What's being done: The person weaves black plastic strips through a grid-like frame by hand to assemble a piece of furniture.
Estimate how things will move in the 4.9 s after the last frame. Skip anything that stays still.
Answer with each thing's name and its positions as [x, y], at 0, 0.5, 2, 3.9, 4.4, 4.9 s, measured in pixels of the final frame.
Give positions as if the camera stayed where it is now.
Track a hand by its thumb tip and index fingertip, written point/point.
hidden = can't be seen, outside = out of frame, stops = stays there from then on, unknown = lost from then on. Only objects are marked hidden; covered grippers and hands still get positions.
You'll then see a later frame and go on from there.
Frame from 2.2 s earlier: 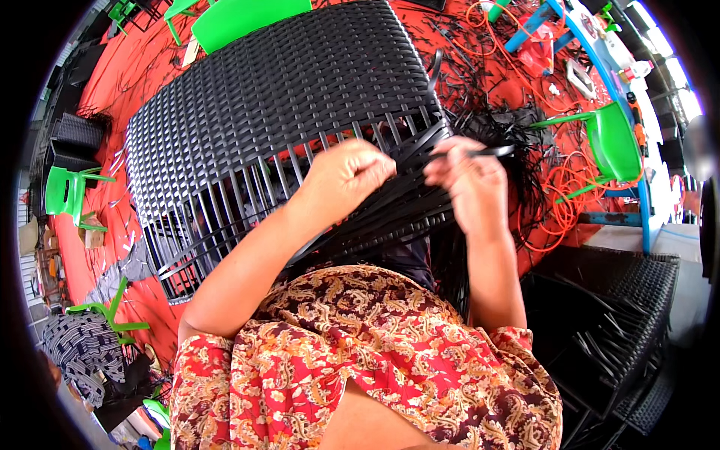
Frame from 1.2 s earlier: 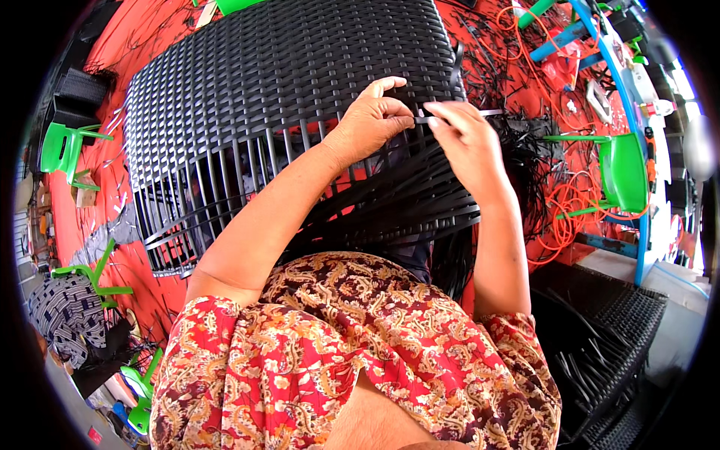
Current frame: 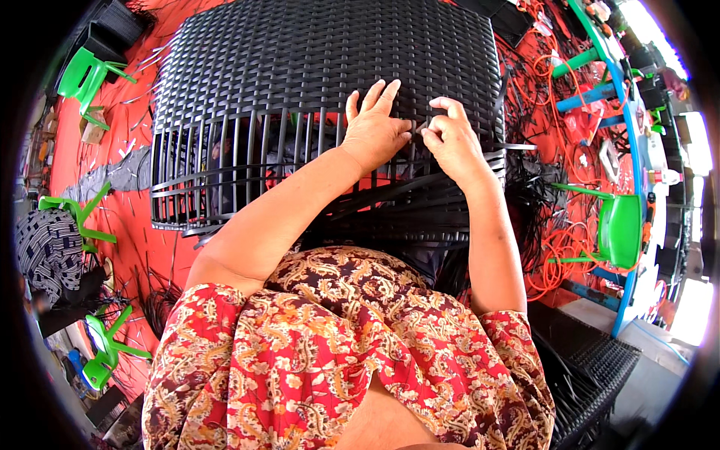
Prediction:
black plastic weaving strip: [417, 130] [387, 134] [340, 132] [283, 136] [281, 133] [250, 141]
left hand: [404, 139]/[405, 130] [364, 140]/[366, 131] [313, 144]/[316, 130] [263, 139]/[260, 137] [268, 144]/[270, 135] [243, 140]/[241, 136]
right hand: [425, 133]/[435, 137] [400, 138]/[406, 138] [353, 133]/[359, 136] [304, 131]/[305, 125] [291, 134]/[299, 134] [258, 140]/[264, 135]

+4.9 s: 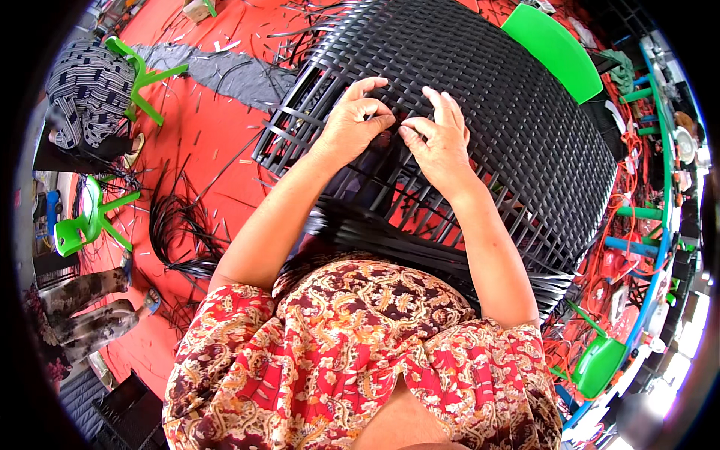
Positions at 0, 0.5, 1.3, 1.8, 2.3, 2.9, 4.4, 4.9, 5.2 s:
black plastic weaving strip: [397, 127] [402, 121] [383, 109] [367, 100] [344, 86] [338, 78] [344, 71] [412, 141] [493, 200]
left hand: [391, 122]/[392, 118] [390, 125]/[396, 116] [370, 112]/[374, 104] [349, 103]/[355, 92] [343, 86]/[341, 83] [327, 85]/[328, 78] [337, 70]/[334, 68] [218, 59]/[226, 61] [282, 64]/[289, 75]
right hand: [406, 133]/[412, 131] [410, 130]/[418, 134] [391, 115]/[398, 118] [377, 108]/[384, 110] [351, 95]/[356, 88] [351, 91]/[360, 94] [343, 85]/[352, 78] [549, 246]/[550, 238] [577, 301]/[580, 295]

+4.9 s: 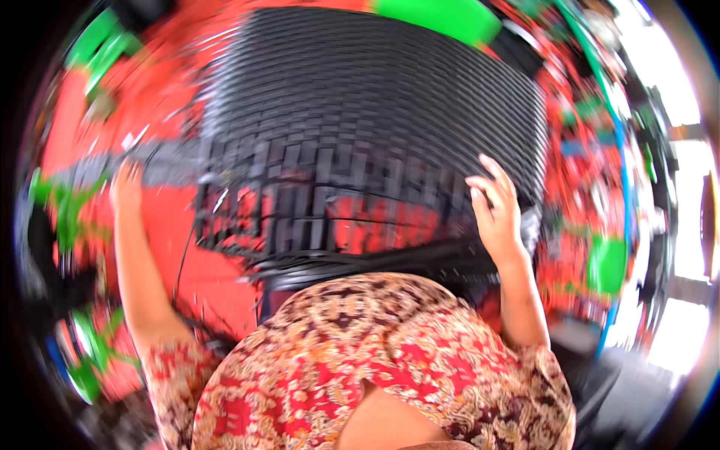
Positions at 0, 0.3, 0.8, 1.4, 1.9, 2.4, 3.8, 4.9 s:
black plastic weaving strip: [332, 153] [404, 175] [381, 163] [373, 169] [359, 175] [358, 175] [373, 158] [376, 157]
left hand: [139, 146]/[148, 145] [191, 132]/[201, 139] [170, 126]/[168, 150] [149, 119]/[149, 138] [152, 121]/[152, 139] [149, 124]/[149, 140] [434, 189]/[441, 180] [431, 188]/[434, 183]
right hand: [479, 195]/[477, 188] [544, 234]/[545, 228] [525, 194]/[524, 180] [520, 206]/[524, 199] [482, 209]/[484, 204] [467, 205]/[470, 195] [487, 209]/[487, 204] [525, 200]/[525, 194]

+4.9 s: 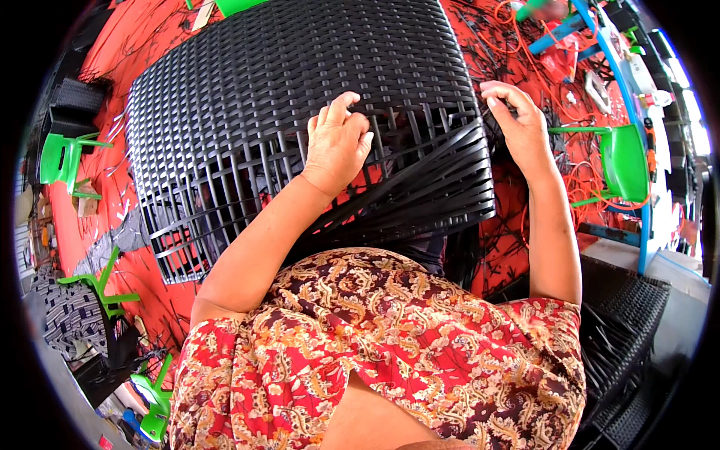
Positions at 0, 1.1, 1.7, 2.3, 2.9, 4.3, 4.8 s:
black plastic weaving strip: [295, 135] [295, 129] [293, 130] [275, 140] [273, 139] [320, 127] [282, 133]
left hand: [368, 137]/[368, 130] [391, 127]/[387, 129] [392, 139]/[382, 135] [150, 213]/[146, 208] [152, 194]/[156, 189] [240, 157]/[252, 126] [352, 118]/[363, 96]
right hand: [484, 103]/[480, 97] [459, 129]/[466, 129] [469, 132]/[468, 120] [460, 130]/[450, 118] [443, 132]/[436, 124] [415, 107]/[419, 95] [451, 101]/[456, 88]

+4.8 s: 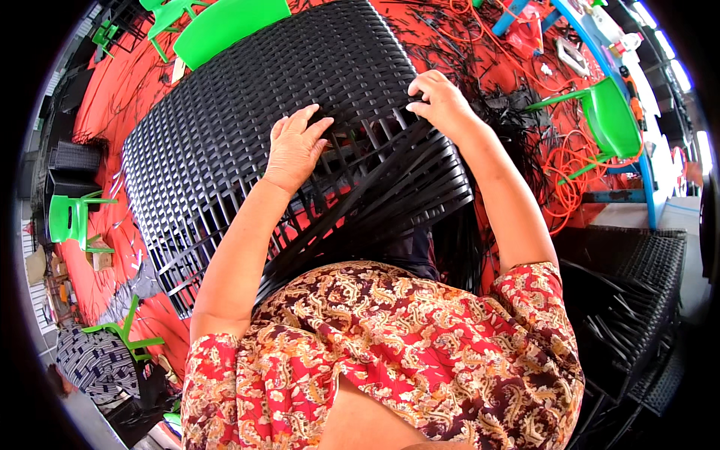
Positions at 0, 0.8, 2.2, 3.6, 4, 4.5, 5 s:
black plastic weaving strip: [263, 171] [270, 163] [280, 156] hidden hidden hidden hidden
black plastic weaving strip: hidden hidden [454, 170] [412, 114] [392, 121] [382, 123] [359, 133]
left hand: [323, 144]/[328, 121] [406, 127]/[399, 126] [376, 211]/[377, 217] [393, 126]/[392, 122] [377, 140]/[373, 134] [379, 135]/[380, 129] [355, 145]/[354, 140]
right hand: [413, 105]/[414, 91] [436, 133]/[428, 121] [501, 139]/[482, 131] [432, 117]/[434, 116] [401, 120]/[410, 118] [388, 124]/[388, 118] [367, 135]/[374, 132]

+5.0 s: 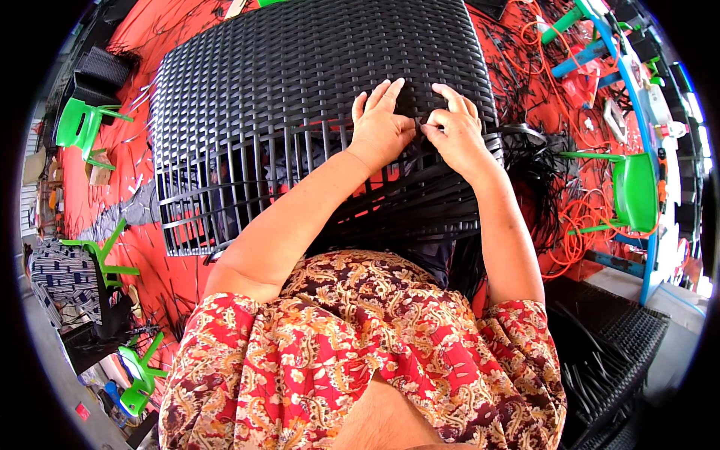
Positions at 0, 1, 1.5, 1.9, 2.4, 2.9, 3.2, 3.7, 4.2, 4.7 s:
black plastic weaving strip: [419, 125] [389, 130] [364, 134] [333, 135] [337, 140] [310, 136] [313, 136] [305, 135] [276, 138] [282, 139]
left hand: [411, 135]/[410, 130] [381, 136]/[383, 127] [352, 142]/[352, 133] [324, 140]/[323, 134] [325, 148]/[327, 138] [300, 143]/[300, 135] [298, 147]/[300, 135] [295, 147]/[295, 136] [268, 144]/[264, 139] [275, 149]/[273, 139]
right hand: [427, 129]/[434, 129] [399, 128]/[405, 128] [373, 136]/[380, 136] [344, 138]/[351, 134] [348, 139]/[354, 140] [319, 137]/[324, 132] [322, 137]/[329, 137] [316, 137]/[323, 135] [286, 138]/[292, 135] [289, 140]/[297, 138]

